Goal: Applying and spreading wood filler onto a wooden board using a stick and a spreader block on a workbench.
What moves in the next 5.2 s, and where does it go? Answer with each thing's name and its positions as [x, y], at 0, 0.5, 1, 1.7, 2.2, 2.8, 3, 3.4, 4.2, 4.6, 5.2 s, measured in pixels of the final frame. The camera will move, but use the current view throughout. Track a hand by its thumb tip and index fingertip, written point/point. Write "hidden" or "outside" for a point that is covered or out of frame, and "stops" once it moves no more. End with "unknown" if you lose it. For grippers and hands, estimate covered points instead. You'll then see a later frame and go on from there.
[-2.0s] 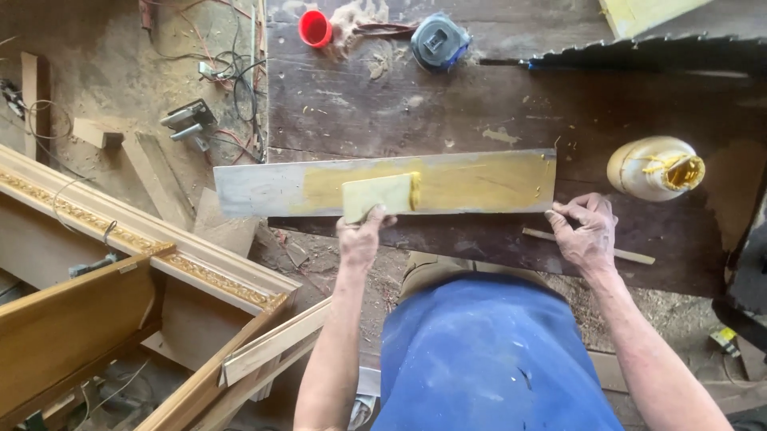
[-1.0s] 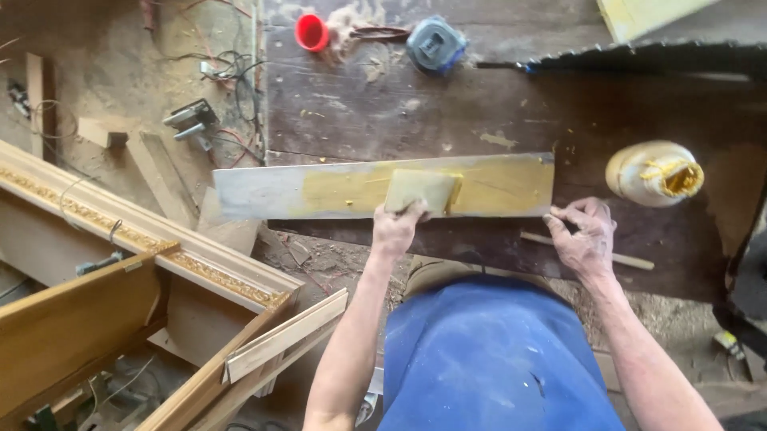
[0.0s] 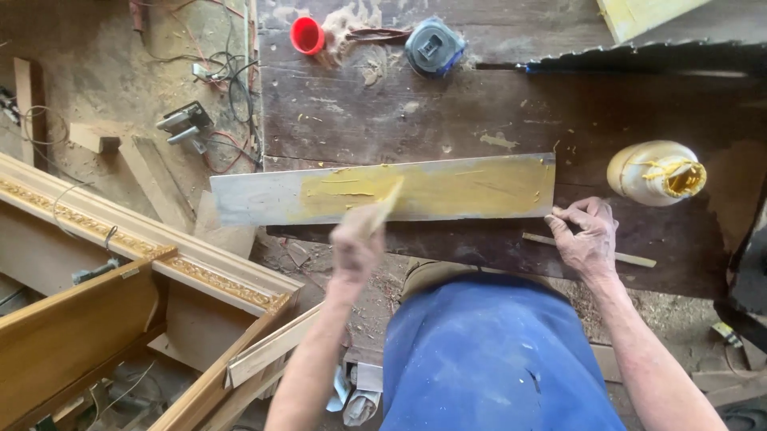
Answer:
pale yellow plastic spreader: [383, 207] [386, 180] [289, 221] [423, 231] [359, 214] [327, 204] [253, 211] [204, 218] [293, 214] [212, 200] [275, 199]
long thin wooden board: [385, 192] [383, 190] [380, 191] [380, 190] [382, 192] [394, 185] [402, 178] [419, 180] [427, 190] stops
left hand: [362, 214]/[358, 197] [401, 194]/[395, 188] [302, 224]/[295, 223] [415, 236]/[415, 227] [363, 222]/[360, 216] [335, 219]/[340, 212] [270, 216]/[256, 218] [219, 227]/[227, 230] [281, 227]/[281, 208] [214, 211]/[204, 202] [279, 218]/[278, 208]
right hand: [550, 218]/[554, 215] [549, 216]/[554, 215] [550, 217]/[554, 214] [548, 218]/[552, 215] [550, 217]/[554, 214] [553, 215]/[555, 206] [551, 206]/[560, 207] [556, 204]/[568, 205] [566, 207]/[577, 209] [577, 207]/[586, 212] [571, 204]/[582, 208]

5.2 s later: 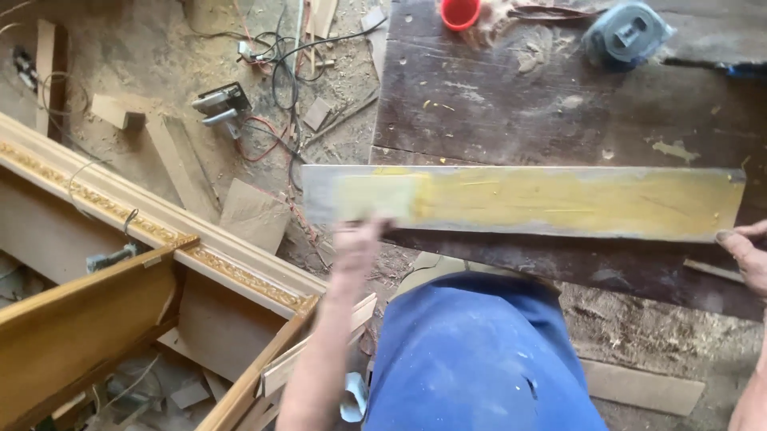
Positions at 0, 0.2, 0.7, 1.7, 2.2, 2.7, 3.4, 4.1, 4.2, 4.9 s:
pale yellow plastic spreader: [381, 196] [334, 194] [434, 218] [442, 207] [441, 213] [406, 211] [345, 193] [511, 214] [481, 237] [262, 221]
long thin wooden board: [518, 200] [514, 202] [511, 198] [515, 199] [515, 199] [515, 199] [515, 199] [507, 198] [504, 198] [496, 201]
left hand: [384, 218]/[384, 207] [346, 203]/[347, 200] [420, 218]/[432, 207] [429, 211]/[441, 198] [426, 222]/[438, 207] [394, 217]/[404, 201] [348, 212]/[358, 192] [493, 223]/[491, 222] [469, 252]/[471, 248] [267, 229]/[263, 225]
right hand: [721, 231]/[734, 236] [716, 233]/[731, 239] [719, 234]/[734, 239] [460, 220]/[440, 202] [457, 223]/[437, 210] [423, 215]/[406, 204] [462, 204]/[454, 182] [567, 233]/[568, 230] [575, 243]/[570, 232] [412, 231]/[396, 176]

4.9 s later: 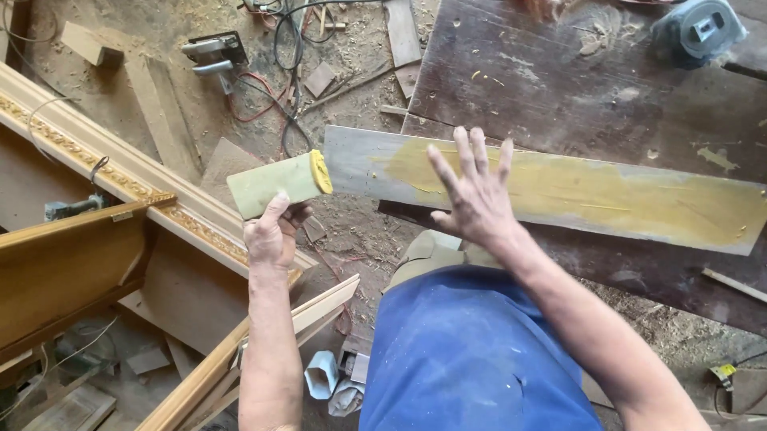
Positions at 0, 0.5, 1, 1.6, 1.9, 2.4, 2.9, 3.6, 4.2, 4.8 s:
pale yellow plastic spreader: [279, 184] [358, 182] [447, 213] [441, 205] [477, 218] [432, 180] [502, 228] [496, 250] [526, 224] [461, 184]
long thin wooden board: [542, 189] [612, 213] [638, 205] [638, 205] [638, 205] [643, 212] [651, 214] [678, 224] [665, 225] [688, 234]
left hand: [284, 193]/[280, 189] [362, 197]/[356, 181] [436, 223]/[449, 209] [431, 217]/[443, 198] [466, 234]/[474, 209] [437, 197]/[433, 192] [498, 230]/[509, 220] [476, 252]/[499, 239] [524, 230]/[532, 223] [461, 206]/[465, 190]
right hand: [438, 213]/[433, 152] [504, 224]/[519, 157] [466, 227]/[456, 206] [460, 217]/[450, 202] [488, 227]/[485, 210] [555, 232]/[607, 177] [512, 242]/[508, 218] [554, 233]/[591, 201] [568, 248]/[626, 211] [598, 251]/[627, 229]

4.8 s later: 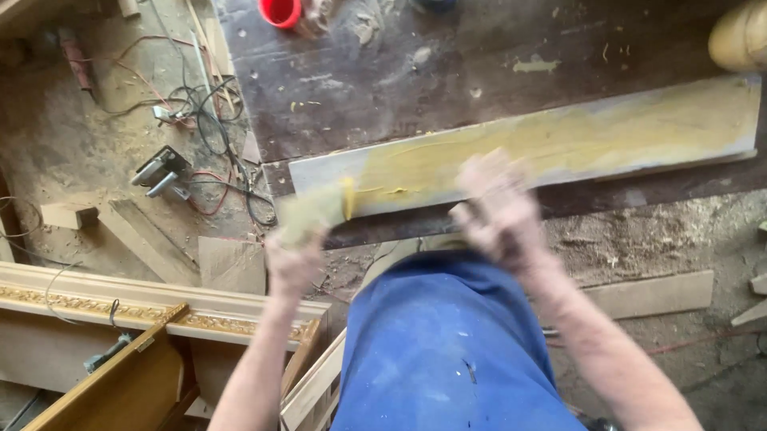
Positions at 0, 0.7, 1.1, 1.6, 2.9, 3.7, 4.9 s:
pale yellow plastic spreader: [315, 208] [460, 230] [437, 242] [403, 243] [279, 234] [259, 215] [276, 206]
long thin wooden board: [527, 151] [531, 147] [531, 147] [536, 149] [496, 156] stops
left hand: [327, 226]/[322, 212] [449, 236]/[462, 222] [431, 244]/[442, 227] [371, 246]/[403, 232] [291, 241]/[282, 230] [276, 222]/[271, 219] [278, 214]/[277, 210]
right hand: [459, 207]/[462, 178] [489, 219]/[490, 203] [482, 226]/[477, 221] [529, 197]/[530, 186] [427, 198]/[433, 198] [453, 197]/[459, 195] [445, 201]/[455, 195]

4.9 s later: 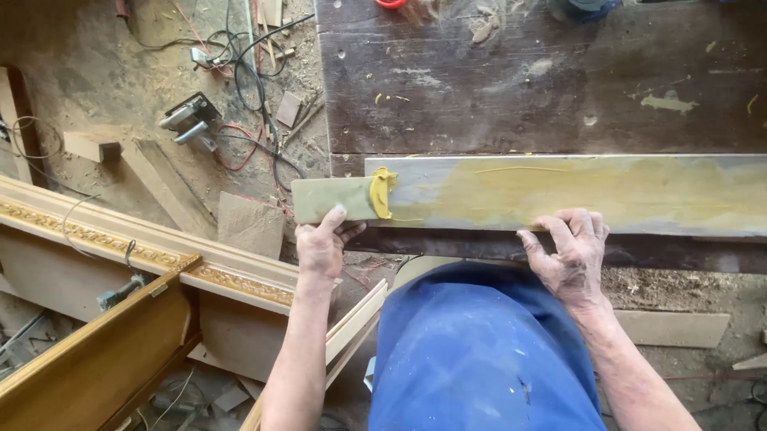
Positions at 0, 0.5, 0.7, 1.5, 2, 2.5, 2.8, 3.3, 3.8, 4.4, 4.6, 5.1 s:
pale yellow plastic spreader: [340, 199] [408, 208] [411, 240] [403, 212] [322, 198] [365, 187] [331, 213] [432, 234] [410, 182] [391, 214] [382, 242] [398, 231]
left hand: [342, 208]/[340, 203] [389, 230]/[401, 201] [393, 262]/[409, 232] [408, 225]/[400, 199] [335, 209]/[323, 194] [375, 189]/[364, 176] [346, 216]/[337, 203] [417, 231]/[430, 217] [417, 193]/[409, 190] [383, 220]/[384, 202] [391, 277]/[371, 225] [384, 239]/[393, 220]

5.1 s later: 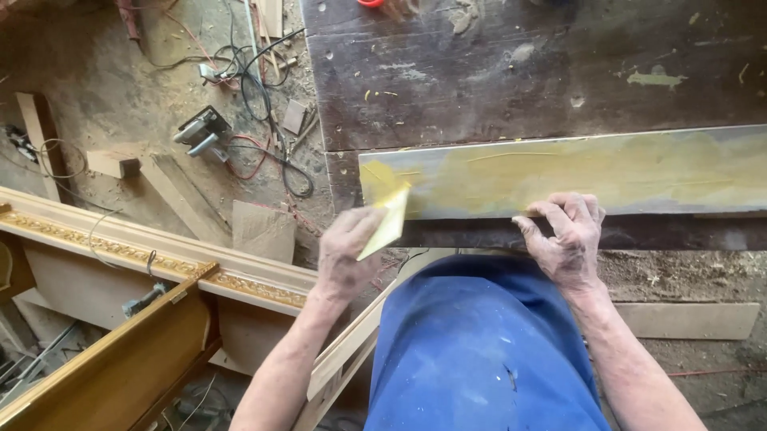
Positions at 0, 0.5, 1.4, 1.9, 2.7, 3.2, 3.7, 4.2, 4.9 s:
pale yellow plastic spreader: [386, 223] [381, 226] [344, 210] [387, 247] [361, 259] [338, 195] [301, 209] [494, 196] [586, 268]
long thin wooden board: [578, 175] [573, 171] [574, 174] [575, 177] [585, 179] [579, 175] [625, 174] [624, 163] [645, 165]
left hand: [373, 231]/[381, 212] [386, 235]/[383, 214] [376, 216]/[364, 211] [373, 248]/[379, 232] [357, 258]/[361, 243] [343, 213]/[333, 204] [327, 220]/[318, 215] [507, 208]/[492, 195] [573, 268]/[582, 259]
right hand: [517, 216]/[530, 211] [517, 213]/[530, 210] [518, 215]/[530, 212] [517, 216]/[530, 213] [520, 216]/[533, 213] [516, 212]/[529, 211] [552, 220]/[559, 216] outside outside

